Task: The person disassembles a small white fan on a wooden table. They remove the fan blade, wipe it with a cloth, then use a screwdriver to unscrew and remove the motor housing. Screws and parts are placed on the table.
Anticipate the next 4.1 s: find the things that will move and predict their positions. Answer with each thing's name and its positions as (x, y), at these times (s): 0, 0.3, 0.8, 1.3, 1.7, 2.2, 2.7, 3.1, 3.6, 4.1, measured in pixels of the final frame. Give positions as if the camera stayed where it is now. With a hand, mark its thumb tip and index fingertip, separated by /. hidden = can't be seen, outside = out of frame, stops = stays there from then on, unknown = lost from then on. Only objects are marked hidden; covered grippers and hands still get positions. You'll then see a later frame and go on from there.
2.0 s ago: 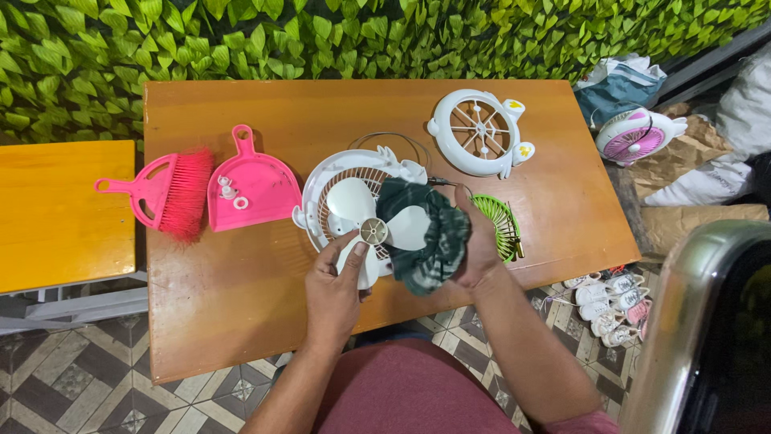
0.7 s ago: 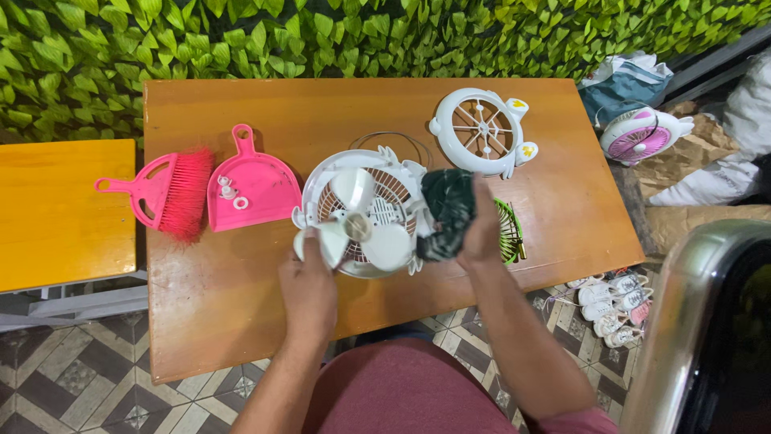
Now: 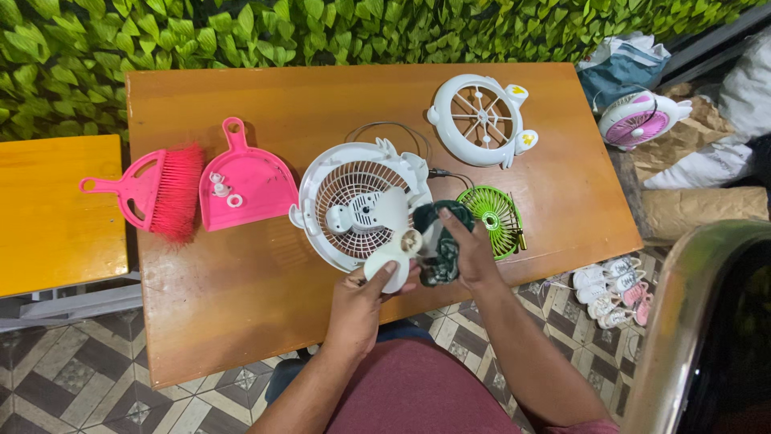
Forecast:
white three-blade fan propeller: (408, 242) (403, 244) (492, 206) (478, 215) (478, 211) (476, 210) (477, 207) (477, 204) (458, 209) (467, 211)
dark green checked cloth: (441, 241) (434, 230) (535, 226) (486, 236) (504, 225) (536, 181) (532, 192) stops
left hand: (391, 265)/(402, 257) (388, 264)/(402, 258) (402, 232)/(411, 238) (307, 242)/(306, 242) (334, 236)/(328, 240) (319, 229)/(324, 239) (326, 240)/(338, 249) (336, 241)/(354, 254) (281, 269)/(274, 265) (289, 276)/(275, 271)
right hand: (436, 218)/(433, 217) (426, 224)/(425, 220) (516, 240)/(526, 219) (486, 256)/(493, 249) (496, 240)/(512, 229) (521, 192)/(548, 180) (454, 219)/(452, 211) (444, 217)/(442, 204) (453, 182)/(459, 178) (284, 160)/(286, 157)

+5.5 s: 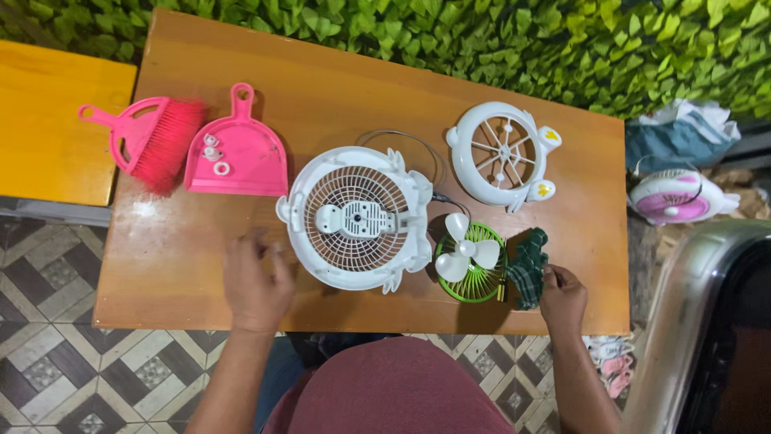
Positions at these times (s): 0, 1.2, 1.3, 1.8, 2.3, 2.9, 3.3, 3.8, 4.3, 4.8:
white fan body with rear grille and motor housing: (357, 218) (349, 235) (350, 236) (345, 236) (346, 235) stops
yellow and black screwdriver: (501, 286) (457, 219) (436, 214) (416, 229) (407, 229) (380, 219) (380, 218) hidden hidden hidden
left hand: (280, 250)/(267, 233) (348, 253)/(338, 216) (340, 251)/(335, 215) (338, 250)/(331, 215) (346, 256)/(333, 214) (346, 247)/(337, 221) (348, 249)/(334, 218) (350, 250)/(333, 211) (326, 250)/(320, 227) (328, 246)/(323, 231)
right hand: (546, 268)/(545, 267) (464, 222)/(460, 218) (449, 218)/(444, 216) (421, 236)/(425, 225) (405, 235)/(410, 225) (385, 212)/(406, 218) (395, 222)/(394, 211) (390, 225)/(383, 208) (390, 224)/(394, 206) (382, 217)/(389, 203)

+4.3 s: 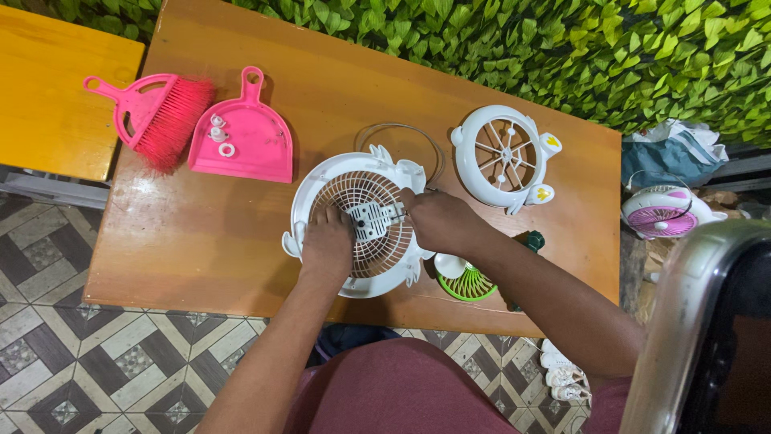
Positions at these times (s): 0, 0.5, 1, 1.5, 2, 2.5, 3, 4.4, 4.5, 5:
yellow and black screwdriver: hidden hidden hidden hidden hidden (394, 213) hidden (411, 194) stops
left hand: (340, 242)/(336, 217) (343, 238)/(339, 222) (343, 239)/(339, 224) (342, 240)/(339, 225) (343, 237)/(340, 212) (299, 220)/(289, 233) (301, 221)/(292, 235) stops
right hand: (410, 221)/(415, 204) (403, 213)/(411, 200) (397, 215)/(419, 207) (398, 208)/(419, 201) (403, 212)/(415, 201) (399, 214)/(408, 200) (401, 211)/(417, 204) (411, 198)/(415, 192) stops

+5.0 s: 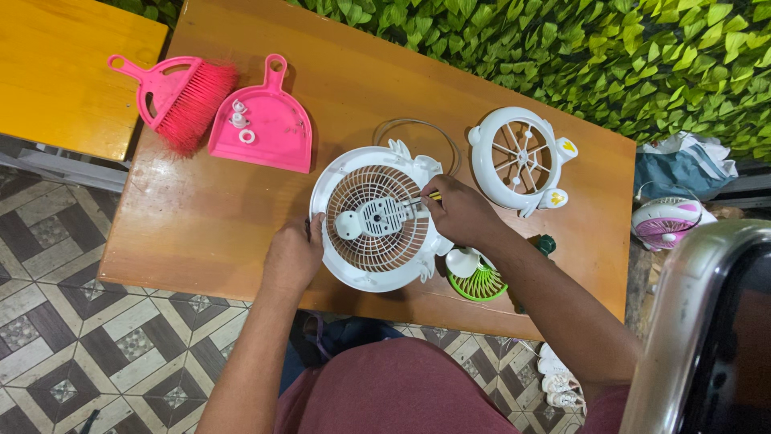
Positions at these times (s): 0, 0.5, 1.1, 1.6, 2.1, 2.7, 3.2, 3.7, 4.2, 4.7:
right hand: (425, 202)/(429, 197) (424, 197)/(442, 196) (418, 208)/(420, 186) (431, 208)/(412, 184) (423, 209)/(422, 196) (418, 205)/(422, 188) (415, 198)/(427, 181) stops

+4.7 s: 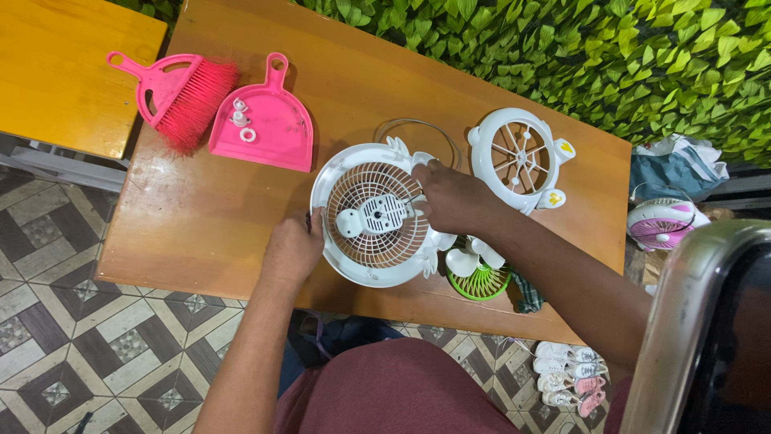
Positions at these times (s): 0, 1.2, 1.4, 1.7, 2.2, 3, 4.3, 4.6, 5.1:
right hand: (422, 198)/(429, 182) (422, 199)/(431, 187) (422, 206)/(421, 182) (425, 198)/(432, 187) (427, 200)/(435, 187) (417, 190)/(439, 192) (407, 184)/(427, 183) (419, 201)/(424, 182) (417, 214)/(427, 189)

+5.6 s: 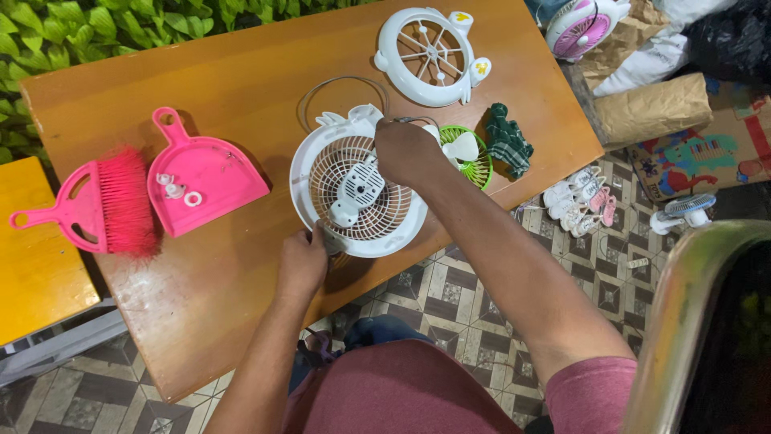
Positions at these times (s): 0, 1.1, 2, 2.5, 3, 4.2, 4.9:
yellow and black screwdriver: hidden (393, 216) (380, 207) hidden hidden hidden hidden
left hand: (319, 221)/(323, 247) (335, 241)/(335, 245) (336, 237)/(339, 249) stops
right hand: (390, 157)/(390, 142) (389, 223)/(392, 211) (391, 237)/(380, 219) (388, 227)/(390, 221) (369, 230)/(367, 217) (366, 220)/(386, 212) (375, 225)/(378, 206)

